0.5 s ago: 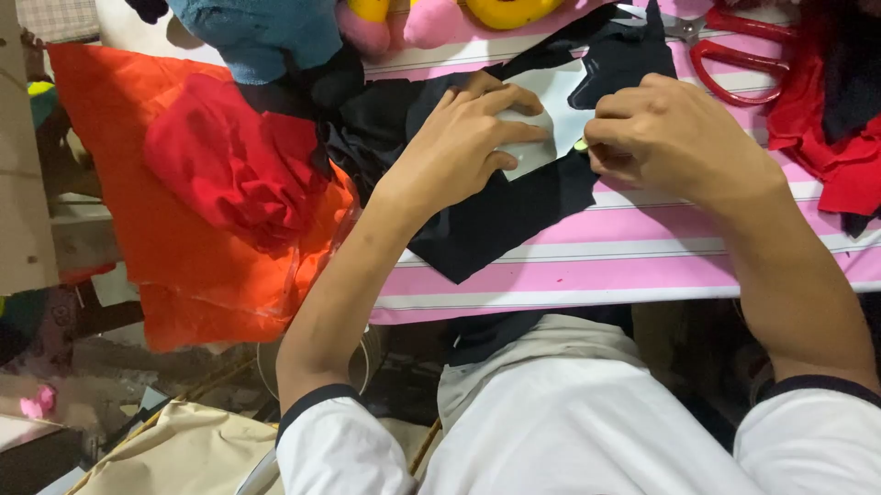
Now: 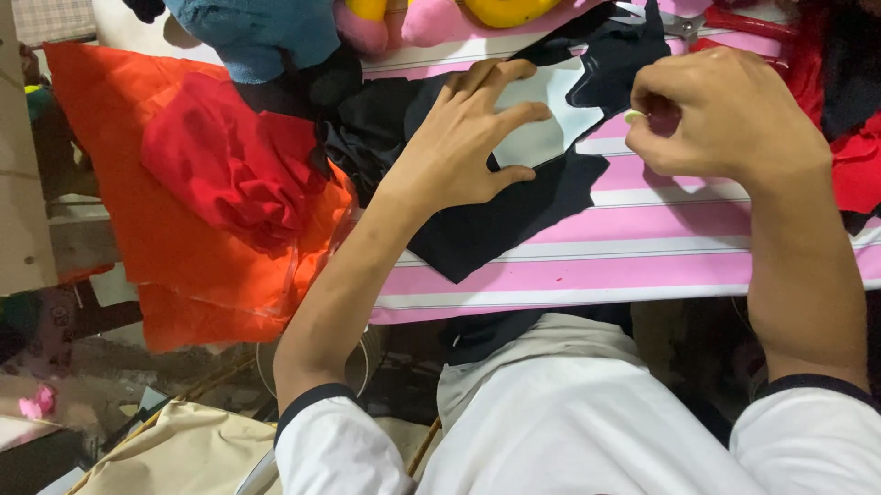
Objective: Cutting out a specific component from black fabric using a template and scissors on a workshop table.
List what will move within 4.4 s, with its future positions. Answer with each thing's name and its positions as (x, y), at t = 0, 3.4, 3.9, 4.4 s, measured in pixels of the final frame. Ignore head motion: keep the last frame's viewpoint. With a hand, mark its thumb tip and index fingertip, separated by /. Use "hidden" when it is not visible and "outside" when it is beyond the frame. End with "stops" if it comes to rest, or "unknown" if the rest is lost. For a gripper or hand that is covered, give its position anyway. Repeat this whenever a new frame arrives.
pale cardboard template: (544, 115) (536, 134) (513, 32) (478, 24)
left hand: (530, 174)/(546, 117) (527, 169)/(539, 52) (496, 47)/(485, 34) (490, 59)/(504, 73)

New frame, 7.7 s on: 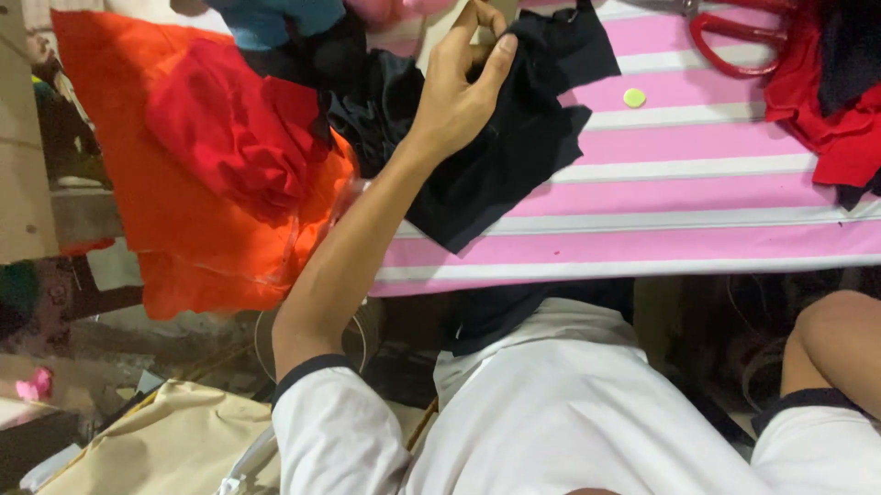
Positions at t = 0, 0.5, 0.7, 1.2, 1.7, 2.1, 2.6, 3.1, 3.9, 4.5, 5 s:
black fabric piece: (502, 144) (501, 142) (500, 139) (501, 140) (494, 135) (488, 144) (494, 135) (490, 132) (492, 133) (493, 130) (493, 139)
pale cardboard template: (447, 30) (442, 22) (444, 18) (451, 20) (468, 19) stops
red-handled scissors: (716, 25) (716, 25) (716, 25) (716, 25) (716, 25) outside (748, 16) (704, 2) (713, 15) (760, 1) (778, 14)
left hand: (512, 34)/(501, 46) (517, 36)/(503, 45) (517, 36)/(505, 46) (512, 39)/(500, 43) (490, 47)/(507, 29) (521, 108)/(551, 49) (502, 106)/outside (493, 100)/outside (514, 106)/outside (520, 50)/(543, 35) (524, 94)/(549, 13)

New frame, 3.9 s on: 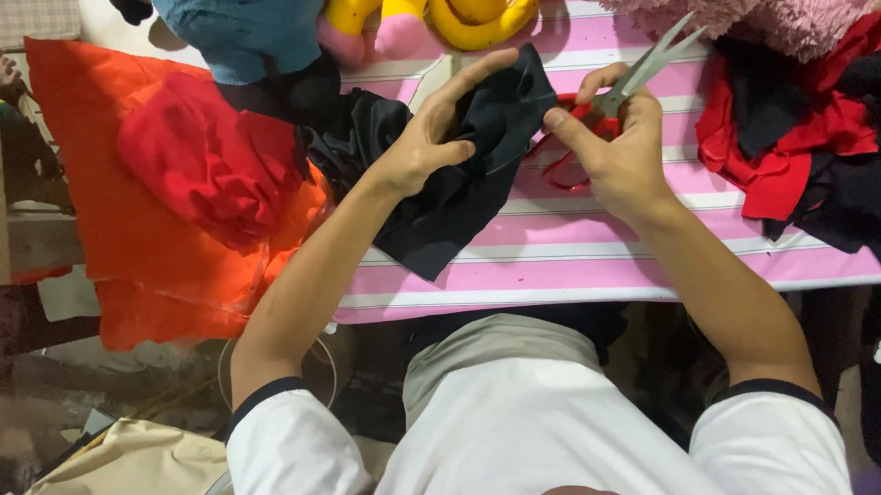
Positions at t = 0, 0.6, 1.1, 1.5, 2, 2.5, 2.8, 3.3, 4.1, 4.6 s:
red-handled scissors: (603, 110) hidden hidden (602, 135) (567, 133) (587, 129) (576, 153) hidden (613, 98) (599, 96)
left hand: (480, 149)/(508, 60) (484, 101)/(504, 89) (487, 140)/(508, 72) (474, 150)/(514, 117) (485, 125)/(486, 105) (477, 133)/(492, 45) (483, 155)/(512, 66) (497, 126)/(514, 77) (475, 144)/(523, 95) (459, 155)/(518, 83)
right hand: (549, 111)/(580, 104) (592, 75)/(629, 74) (584, 89)/(625, 85) (551, 128)/(581, 122) (552, 113)/(573, 112) (537, 141)/(529, 108) (515, 175)/(516, 166) (577, 100)/(581, 94) (594, 98)/(588, 88) (591, 94)/(582, 85)

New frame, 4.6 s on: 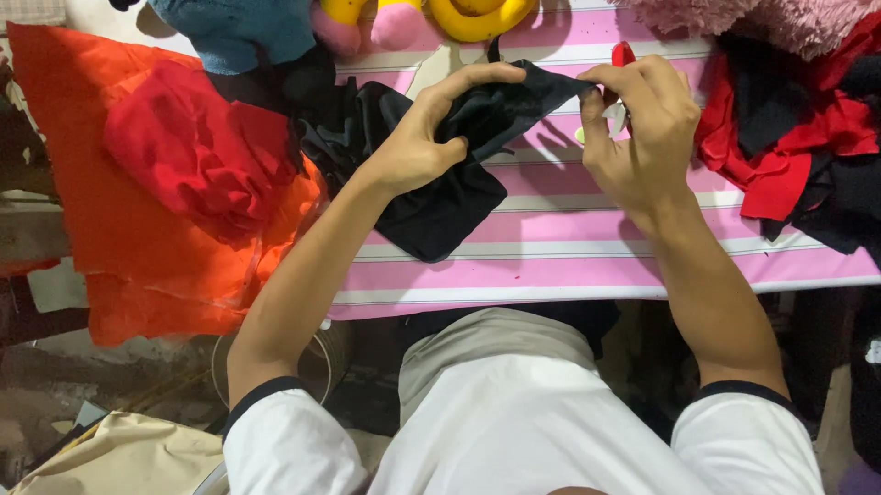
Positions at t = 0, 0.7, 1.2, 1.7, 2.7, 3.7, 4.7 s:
black fabric piece: (452, 176) (451, 175) (447, 164) (438, 158) (439, 161) (435, 159) (427, 161)
red-handled scissors: (621, 96) (609, 93) (584, 123) (566, 161) (562, 158) (558, 155) (554, 165)
left hand: (457, 149)/(519, 76) (499, 116)/(508, 63) (483, 106)/(481, 32) (464, 100)/(457, 12) (472, 107)/(470, 21) (462, 106)/(463, 16) (458, 110)/(467, 20)
right hand: (593, 89)/(584, 80) (578, 100)/(584, 59) (567, 159)/(557, 80) (557, 206)/(534, 134) (544, 177)/(522, 146) (537, 177)/(519, 134) (541, 201)/(521, 150)

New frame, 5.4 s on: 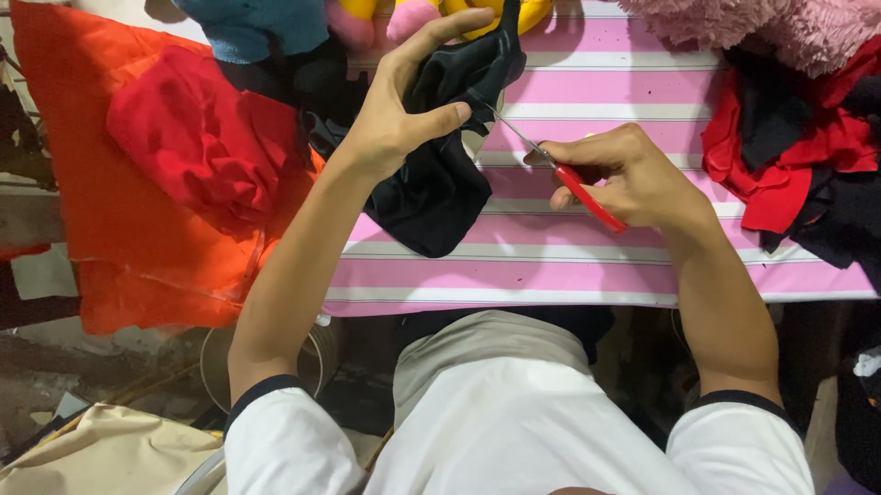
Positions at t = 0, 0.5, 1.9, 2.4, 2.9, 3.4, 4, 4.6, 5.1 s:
left hand: (472, 110)/(486, 18) (470, 110)/(483, 19) (484, 120)/(496, 28) (492, 123)/(503, 32) (493, 125)/(504, 33) (490, 130)/(507, 35) (484, 115)/(500, 33) (486, 122)/(496, 25) (484, 117)/(490, 17)
right hand: (549, 204)/(531, 158) (548, 205)/(532, 155) (553, 215)/(525, 168) (550, 212)/(516, 160) (543, 208)/(523, 171) (540, 201)/(530, 179) (542, 207)/(527, 172) (540, 205)/(527, 172) (555, 208)/(540, 187)

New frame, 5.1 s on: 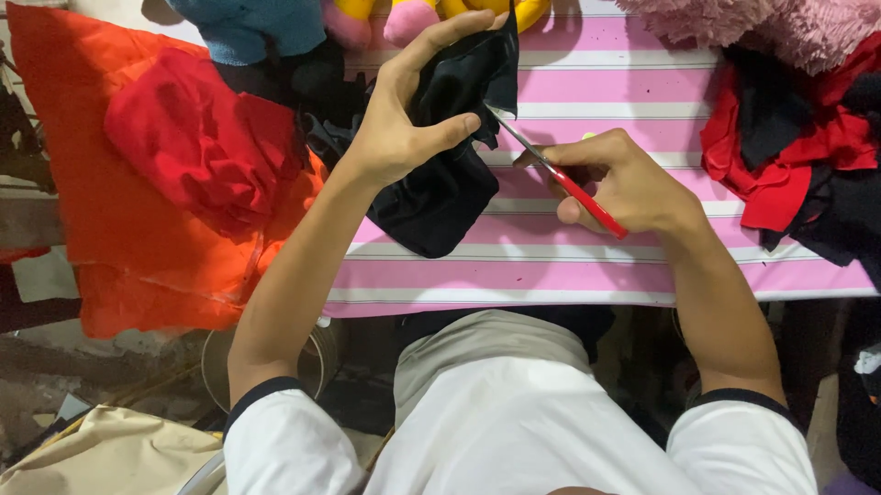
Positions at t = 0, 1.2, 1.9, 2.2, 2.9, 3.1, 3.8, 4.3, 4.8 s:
black fabric piece: (446, 162) (456, 173) (456, 172) (456, 172) (455, 172) (455, 171) (458, 163) stops
left hand: (481, 119)/(486, 18) (498, 124)/(503, 34) (495, 123)/(500, 33) (494, 124)/(500, 34) (493, 125)/(500, 34) (493, 123)/(501, 33) (478, 94)/(492, 33) (485, 92)/(481, 26) (498, 104)/(490, 38)
right hand: (554, 208)/(539, 188) (540, 199)/(526, 179) (557, 198)/(537, 182) (539, 202)/(526, 172) (541, 198)/(526, 172) (539, 198)/(521, 164) (561, 199)/(530, 174) (562, 193)/(528, 172) (542, 182)/(517, 169)

